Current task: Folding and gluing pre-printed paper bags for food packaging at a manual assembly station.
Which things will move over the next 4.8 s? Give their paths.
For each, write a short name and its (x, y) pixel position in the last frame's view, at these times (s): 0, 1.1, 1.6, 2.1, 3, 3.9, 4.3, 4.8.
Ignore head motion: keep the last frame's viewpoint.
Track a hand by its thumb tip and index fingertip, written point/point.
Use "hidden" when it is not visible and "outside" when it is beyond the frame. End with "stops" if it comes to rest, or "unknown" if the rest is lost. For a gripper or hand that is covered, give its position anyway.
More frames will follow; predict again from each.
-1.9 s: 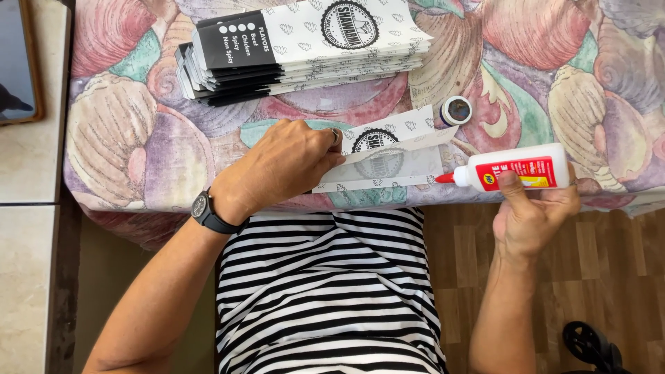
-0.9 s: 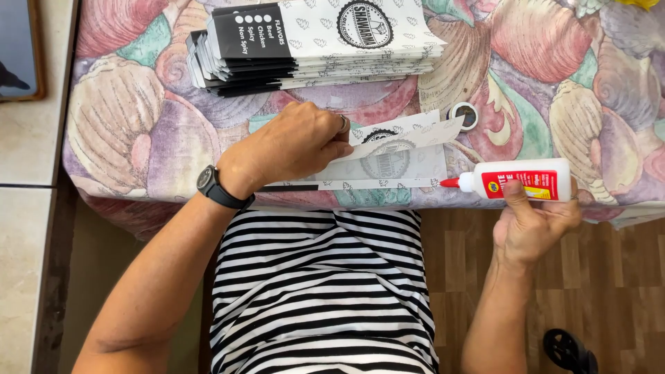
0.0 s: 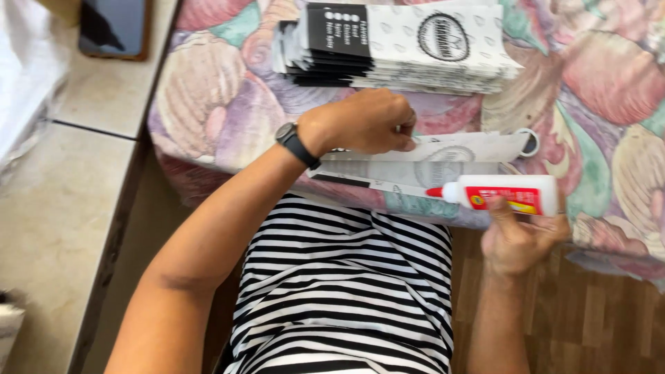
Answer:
white glue bottle with red nozzle: (501, 194) (433, 235) (489, 245) (506, 244) (552, 233) (584, 226) (514, 197) (570, 198)
black and white shawarma paper bag: (424, 162) (412, 165) (410, 164) (414, 174) (229, 65) stops
black and white shawarma paper bag: (409, 34) (409, 34) (409, 34) (409, 34) (413, 39) (410, 150) (416, 152) (419, 148)
left hand: (411, 145)/(398, 145) (402, 199)/(411, 182) (377, 204)/(396, 169) (385, 201)/(400, 175) (393, 70)/(393, 50) (387, 176)/(388, 150) (385, 142)/(368, 154) (383, 135)/(369, 139)
right hand: (493, 199)/(540, 188) (428, 237)/(437, 195) (487, 244)/(500, 210) (511, 245)/(520, 209) (572, 234)/(563, 206) (595, 229)/(617, 211) (504, 197)/(537, 198) (564, 195)/(600, 194)

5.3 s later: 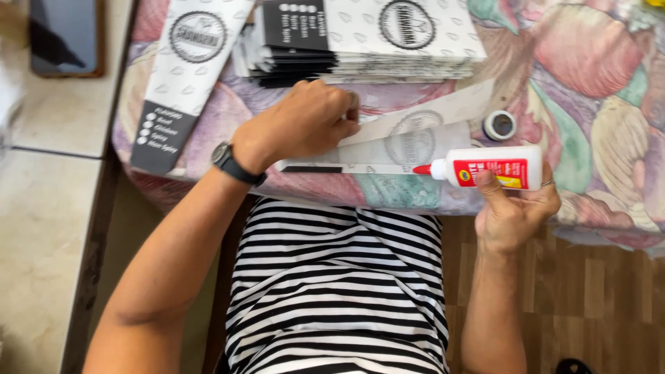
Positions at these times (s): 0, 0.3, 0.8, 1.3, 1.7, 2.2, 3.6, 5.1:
white glue bottle with red nozzle: (486, 168) (388, 161) (454, 192) (396, 213) (479, 206) (470, 202) (556, 204) (503, 186)
black and white shawarma paper bag: (387, 139) (393, 130) (376, 142) (379, 143) (378, 142) (378, 143) (176, 65) (176, 65)
black and white shawarma paper bag: (370, 25) (370, 25) (370, 25) (370, 25) (370, 25) (370, 25) (384, 134) (385, 153)
left hand: (352, 121)/(341, 129) (363, 122)/(355, 122) (365, 164)/(359, 148) (365, 170)/(372, 154) (365, 170)/(375, 152) (371, 213)/(346, 147) (342, 158)/(355, 143) (343, 130)/(334, 140)
right hand: (480, 168)/(510, 159) (376, 169)/(410, 150) (450, 197)/(473, 165) (390, 217)/(394, 185) (482, 203)/(482, 169) (473, 201)/(474, 163) (582, 206)/(562, 169) (496, 187)/(527, 186)

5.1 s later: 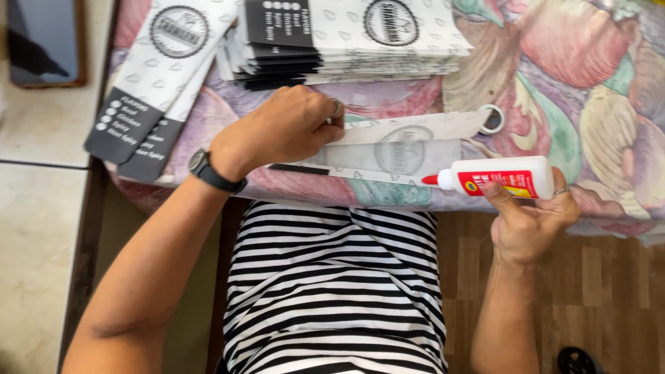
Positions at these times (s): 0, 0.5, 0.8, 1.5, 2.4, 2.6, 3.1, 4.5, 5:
white glue bottle with red nozzle: (496, 178) (349, 158) (388, 171) (395, 199) (474, 190) (470, 192) (507, 196) (527, 189) (520, 175)
black and white shawarma paper bag: (376, 149) (390, 138) (375, 141) (367, 138) (369, 140) (365, 140) (197, 48) (158, 63) (158, 63)
black and white shawarma paper bag: (353, 22) (353, 22) (353, 22) (353, 22) (353, 22) (353, 22) (353, 22) (366, 148) (371, 147)
left hand: (333, 127)/(324, 137) (347, 129)/(344, 130) (353, 156)/(346, 149) (337, 174)/(342, 173) (290, 195)/(301, 180) (346, 198)/(346, 170) (175, 68)/(152, 66) (338, 170)/(330, 166) (332, 142)/(315, 151)
right hand: (489, 179)/(519, 177) (337, 170)/(366, 153) (382, 183)/(408, 160) (397, 202)/(394, 166) (480, 188)/(472, 153) (479, 189)/(472, 153) (520, 189)/(518, 156) (510, 189)/(540, 191) (510, 175)/(546, 166)

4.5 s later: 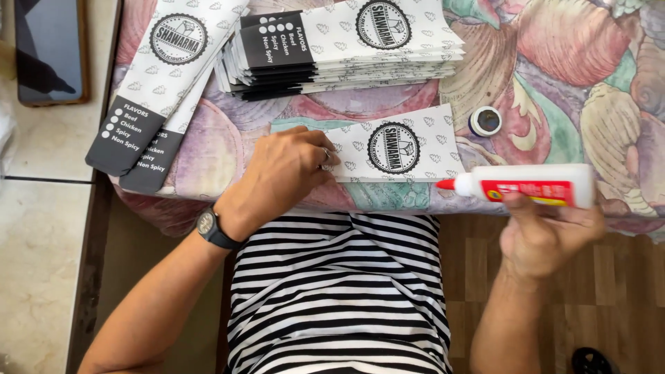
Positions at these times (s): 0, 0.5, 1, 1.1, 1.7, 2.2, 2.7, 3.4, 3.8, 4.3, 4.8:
white glue bottle with red nozzle: (525, 186) (519, 171) (466, 168) (433, 168) (377, 169) (416, 198) (400, 216) (450, 214) (448, 217) (429, 215) (474, 214)
black and white shawarma paper bag: (363, 150) (367, 149) (364, 150) (364, 149) (366, 141) (359, 150) (359, 151) (361, 155) (356, 154) (360, 154) (355, 166)
left hand: (335, 172)/(327, 169) (328, 145)/(311, 154) (325, 138)/(318, 145) (331, 142)/(322, 143) (338, 157)/(327, 151) (334, 175)/(329, 184) (329, 178)/(331, 184) (279, 199)/(288, 173) (334, 210)/(333, 177) (290, 203)/(296, 179) (317, 203)/(338, 178)
right hand: (508, 186)/(538, 187) (508, 172)/(544, 162) (456, 169)/(489, 155) (421, 174)/(457, 157) (371, 181)/(403, 152) (420, 200)/(422, 170) (397, 218)/(401, 181) (452, 212)/(450, 177) (452, 217)/(450, 182) (427, 215)/(424, 177) (473, 210)/(474, 178)

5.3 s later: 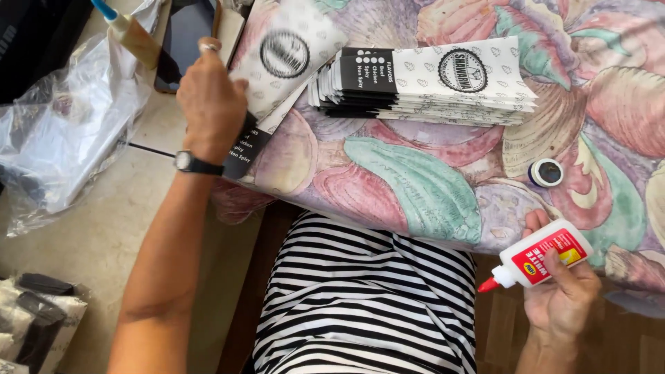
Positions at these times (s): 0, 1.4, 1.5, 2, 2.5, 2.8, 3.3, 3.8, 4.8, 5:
white glue bottle with red nozzle: (542, 256) (609, 251) (606, 251) (518, 212) (561, 222) (482, 204) (377, 181) (505, 230) (460, 239) (473, 243)
black and white shawarma paper bag: (430, 70) (407, 178) (408, 176) (416, 179) (413, 177) (414, 177) (422, 167) (406, 176) stops
left hand: (235, 84)/(216, 48) (385, 199)/(389, 180) (391, 197)/(390, 183) (393, 169)/(373, 177) (393, 157)/(381, 161) (393, 158)/(381, 156) (396, 153)/(391, 151) (372, 195)/(380, 194) (376, 199)/(378, 201) (376, 200)/(380, 199)
right hand: (549, 252)/(548, 222) (596, 249)/outside (587, 251)/(656, 233) (505, 218)/(550, 204) (549, 220)/(586, 220) (465, 208)/(508, 197) (372, 194)/(400, 176) (512, 232)/(516, 206) (459, 240)/(462, 212) (475, 244)/(479, 216)

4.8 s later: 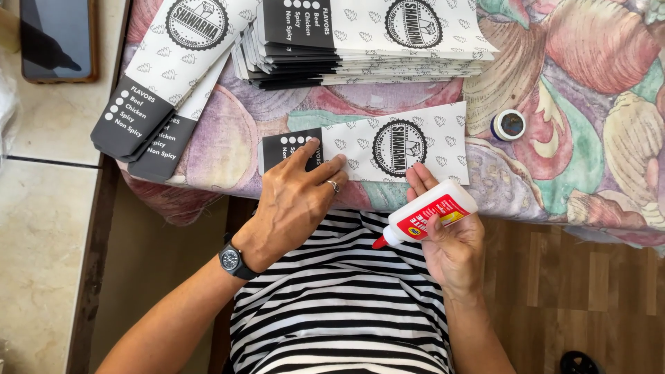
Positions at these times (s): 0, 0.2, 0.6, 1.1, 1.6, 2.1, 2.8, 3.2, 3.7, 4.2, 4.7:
white glue bottle with red nozzle: (430, 212) (444, 213) (414, 206) (441, 208) (444, 208) (444, 205) (483, 196) (432, 136) (445, 146) (450, 144) (464, 145)
left hand: (336, 179)/(338, 180) (336, 180)/(341, 179) (338, 190)/(347, 177) (303, 185)/(295, 175) (287, 174)/(295, 178) (290, 182)/(331, 171) (322, 201)/(337, 177) (324, 199)/(339, 179) (354, 187)/(329, 181) (293, 167)/(309, 153) (353, 198)/(347, 160)
right hand: (429, 213)/(430, 181) (447, 214)/(448, 182) (418, 209)/(417, 173) (441, 209)/(440, 178) (445, 207)/(441, 177) (449, 204)/(446, 167) (484, 200)/(488, 158) (439, 133)/(434, 94) (455, 140)/(441, 106) (461, 137)/(432, 109) (479, 139)/(461, 109)

